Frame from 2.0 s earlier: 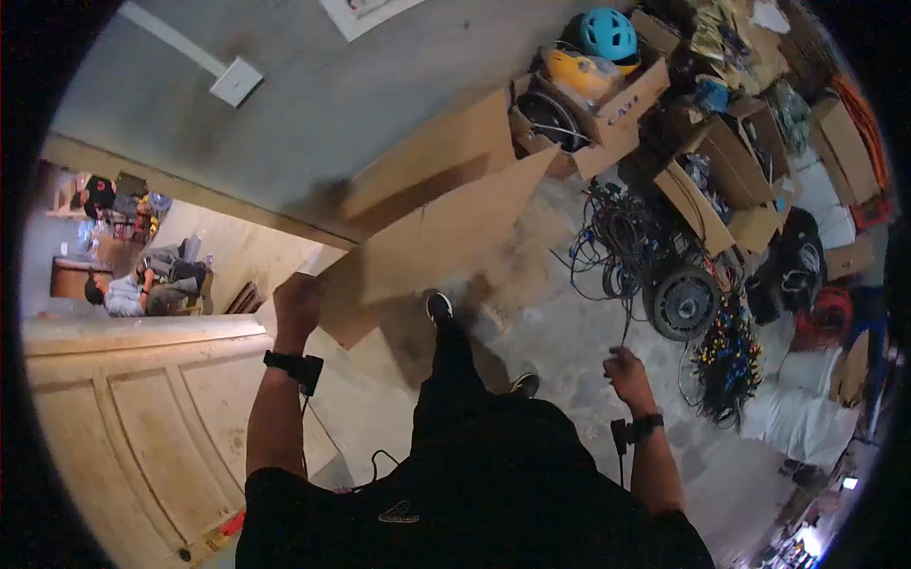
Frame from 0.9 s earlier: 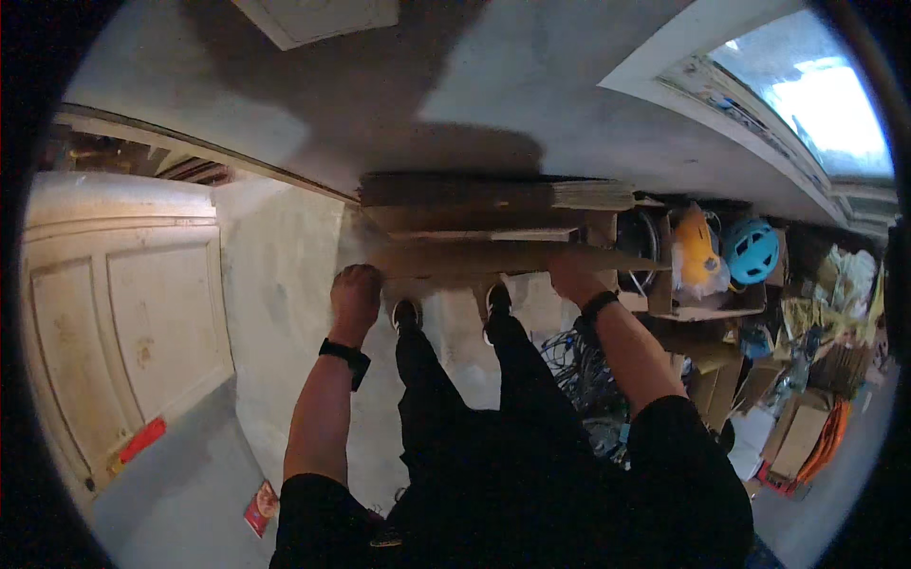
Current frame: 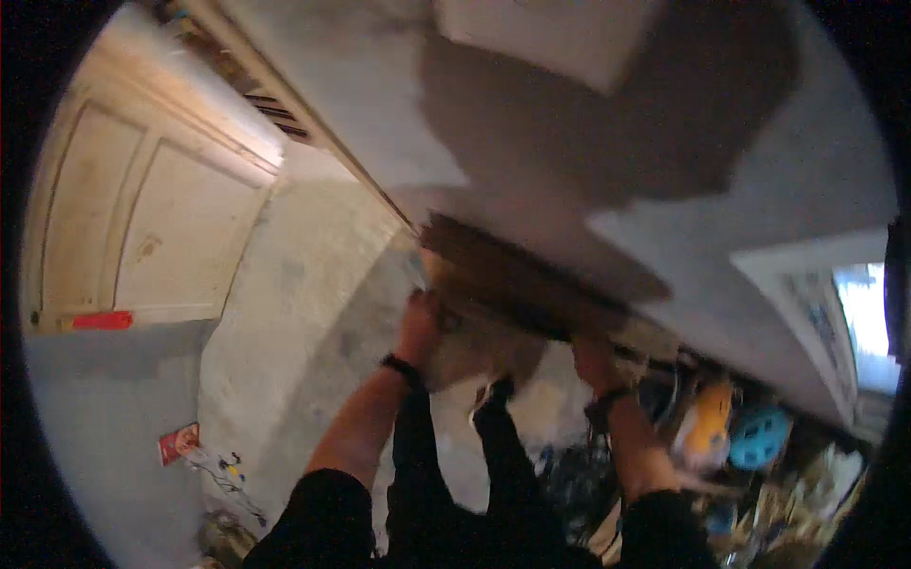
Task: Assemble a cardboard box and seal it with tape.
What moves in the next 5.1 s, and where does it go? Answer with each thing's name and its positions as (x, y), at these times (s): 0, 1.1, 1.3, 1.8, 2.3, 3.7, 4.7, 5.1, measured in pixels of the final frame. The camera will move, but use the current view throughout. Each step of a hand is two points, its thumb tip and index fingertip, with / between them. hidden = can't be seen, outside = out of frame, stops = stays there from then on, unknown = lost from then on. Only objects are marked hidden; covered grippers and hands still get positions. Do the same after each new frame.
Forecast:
flattened brown cardboard sheet: (501, 307) (472, 326) (471, 331) (481, 331) (513, 317) hidden hidden hidden
brown cardboard box with flaps: (524, 284) (515, 292) (507, 287) (501, 271) (590, 336) outside outside outside
left hand: (442, 318)/(441, 304) (464, 307)/(461, 271) (458, 306)/(462, 272) (460, 299)/(468, 268) (478, 275)/(483, 251) (355, 547)/(349, 531) outside outside
right hand: (576, 349)/(573, 327) (562, 309)/(561, 305) (556, 306)/(553, 298) (603, 329)/(600, 312) (826, 485)/(814, 476) outside outside outside

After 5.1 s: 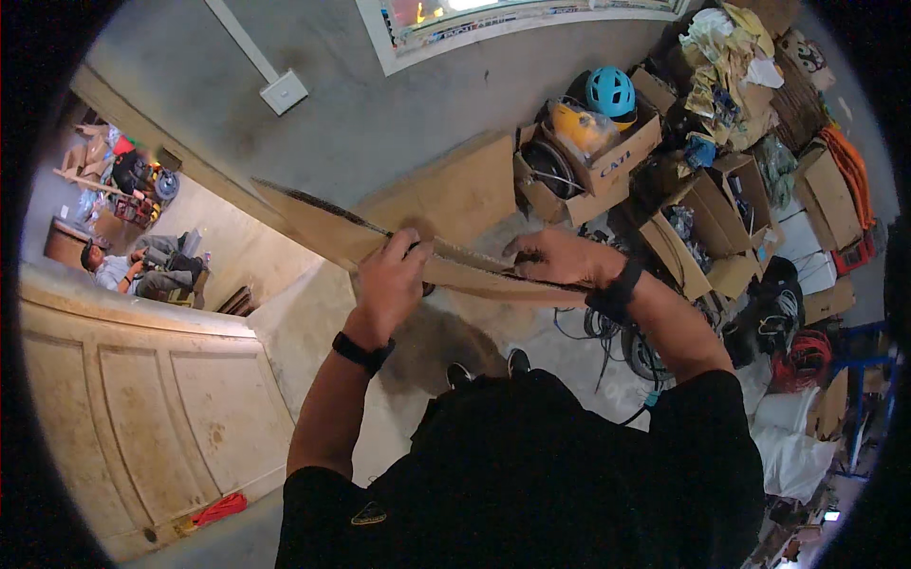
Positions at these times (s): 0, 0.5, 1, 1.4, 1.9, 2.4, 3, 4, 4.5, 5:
brown cardboard box with flaps: (441, 265) (431, 269) (442, 250) (466, 255) (541, 239) (547, 232) (542, 281) (671, 435) (671, 474) (671, 503)
left hand: (419, 264)/(429, 249) (432, 278)/(440, 253) (462, 284)/(482, 246) (477, 300)/(484, 285) (453, 316)/(460, 306) (394, 289)/(406, 273) (392, 306)/(406, 294) (621, 421)/(640, 419) (627, 428)/(643, 426) (701, 415)/(713, 396)
right hand: (524, 272)/(514, 254) (501, 260)/(506, 259) (520, 258)/(526, 259) (542, 258)/(547, 256) (635, 198)/(636, 194) (691, 228)/(690, 224) (697, 304)/(696, 294) (693, 469)/(690, 465) (681, 520)/(684, 514) outside

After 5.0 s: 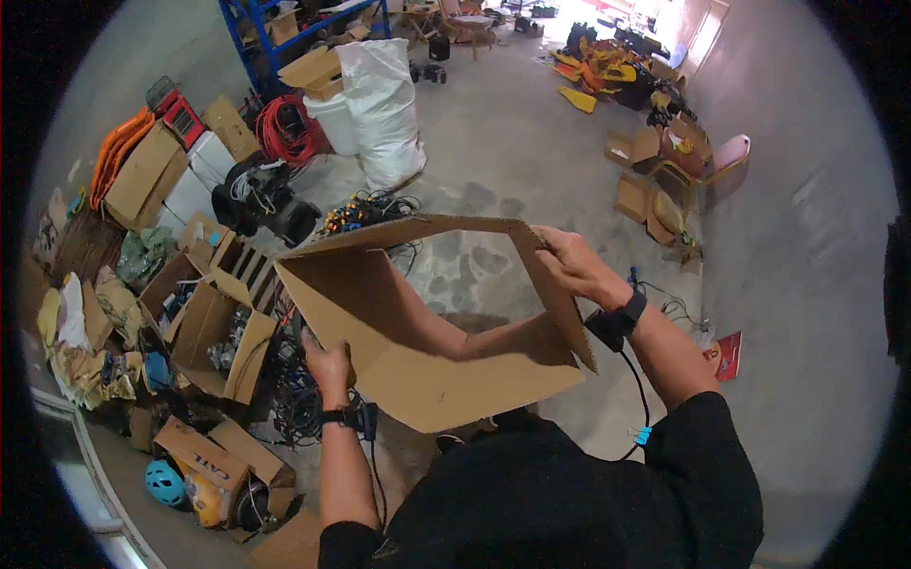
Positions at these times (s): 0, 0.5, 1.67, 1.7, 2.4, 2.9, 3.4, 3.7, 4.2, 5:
brown cardboard box with flaps: (438, 320) (504, 251) (538, 185) (539, 184) (553, 181) (549, 198) (555, 192) (555, 192) (553, 194) (555, 207)
left hand: (339, 333)/(316, 324) (431, 258)/(427, 263) (477, 166)/(468, 176) (478, 164)/(469, 174) (515, 182)/(511, 187) (513, 208)/(508, 206) (540, 173)/(541, 159) (544, 201)/(547, 182) (545, 205)/(544, 194) (548, 204)/(553, 188)
right hand: (541, 255)/(529, 233) (563, 228)/(556, 210) (593, 160)/(597, 143) (593, 157)/(597, 140) (587, 165)/(582, 148) (583, 185)/(582, 172) (585, 191)/(583, 178) (588, 185)/(586, 173) (587, 185)/(584, 173) (575, 235)/(581, 239)

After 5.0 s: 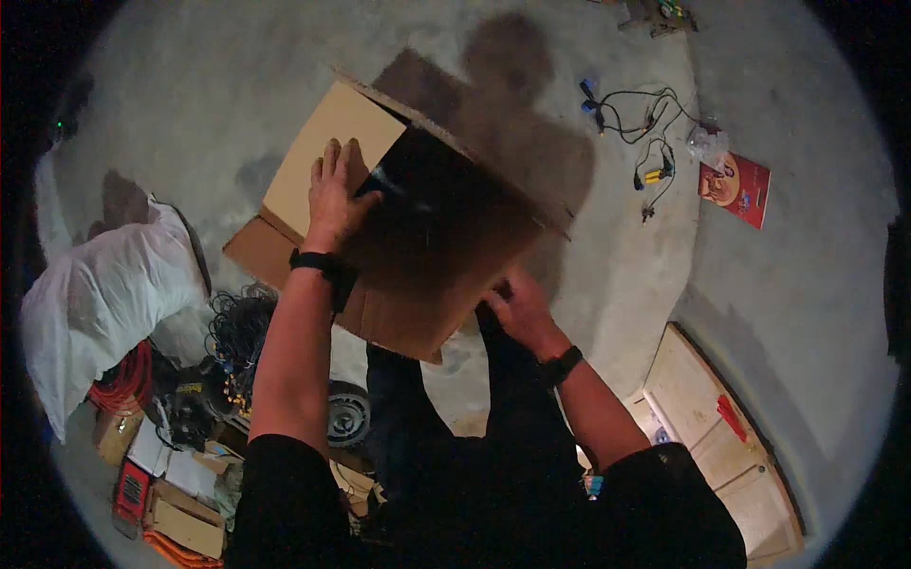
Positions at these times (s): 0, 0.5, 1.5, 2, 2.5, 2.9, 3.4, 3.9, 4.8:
brown cardboard box with flaps: (399, 220) (388, 222) (388, 211) (385, 190) (395, 183) (410, 192) (396, 187) stops
left hand: (374, 195)/(350, 142) (352, 221)/(333, 182) (331, 273)/(328, 260) (346, 270)/(329, 250) (364, 266)/(320, 240) (363, 268)/(322, 241) (347, 272)/(308, 246) (348, 271)/(310, 246) (365, 266)/(323, 241)
right hand: (487, 293)/(499, 273) (442, 242)/(441, 234) (500, 197)/(486, 174) (394, 224)/(358, 189) (402, 194)/(382, 156) (460, 245)/(441, 230) (404, 206)/(402, 193) (488, 305)/(481, 281) (439, 199)/(404, 174)

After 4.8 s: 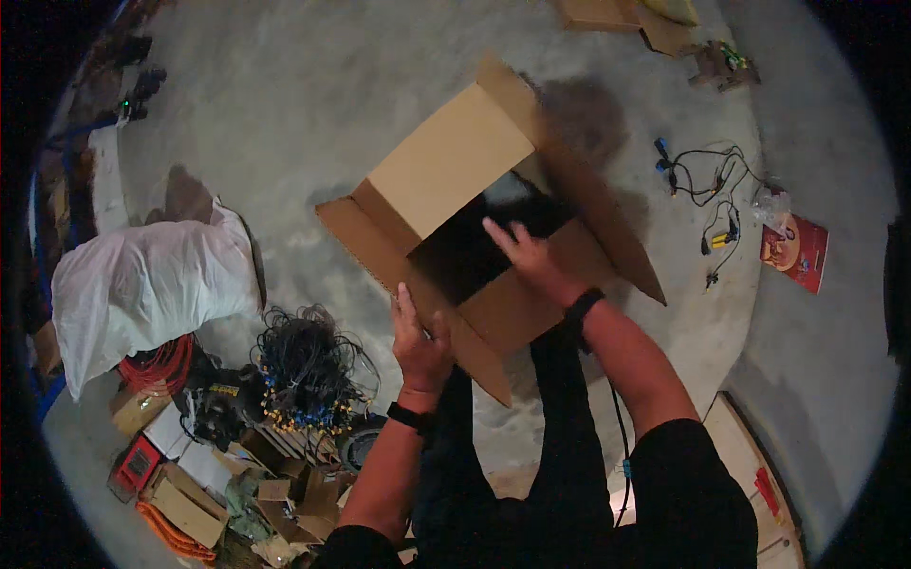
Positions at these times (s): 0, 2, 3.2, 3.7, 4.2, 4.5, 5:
brown cardboard box with flaps: (481, 239) (493, 223) (476, 245) (397, 110) outside hidden outside
left hand: (439, 313)/(400, 282) (495, 269)/(464, 232) (415, 196)/(396, 171) (244, 308)/(231, 285) (85, 111)/(90, 103) unknown
right hand: (519, 252)/(487, 223) (519, 237)/(504, 214) (558, 317)/(568, 305) (589, 308)/(608, 271) outside unknown

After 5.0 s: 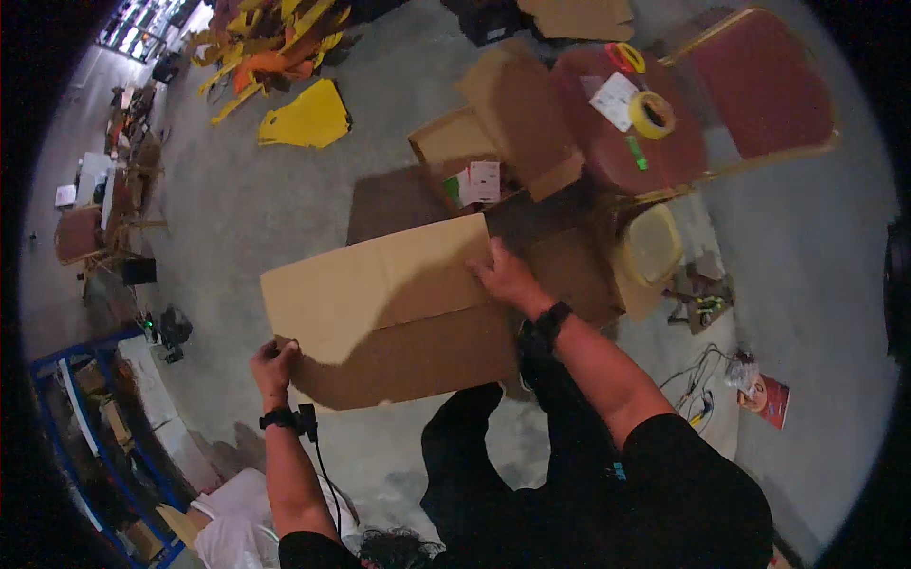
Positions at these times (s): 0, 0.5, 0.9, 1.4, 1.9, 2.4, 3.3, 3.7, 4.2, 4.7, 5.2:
brown cardboard box with flaps: (387, 316) (420, 280) (416, 270) (416, 266) (415, 267) (414, 267) (406, 273) stops
roll of yellow packing tape: (652, 115) (652, 115) (652, 115) (647, 112) (683, 104) (486, 174) (416, 268) (412, 289) (419, 293) (423, 284) (433, 288)
left hand: (292, 343)/(290, 342) (332, 333)/(322, 329) (415, 274)/(390, 244) (416, 271)/(390, 240) (416, 271)/(391, 242) (418, 267)/(396, 241) (431, 291)/(414, 273) (381, 299)/(393, 287) (381, 294)/(398, 292) (397, 291)/(386, 276) (444, 319)/(434, 305)
right hand: (469, 262)/(485, 242) (462, 220)/(464, 190) (459, 219)/(467, 193) (650, 116)/(652, 100) (684, 122)/(693, 108) (511, 197)/(499, 176) (445, 287)/(434, 273) (445, 269)/(430, 244) (446, 271)/(433, 264) (448, 256)/(447, 256) (449, 252)/(449, 251)

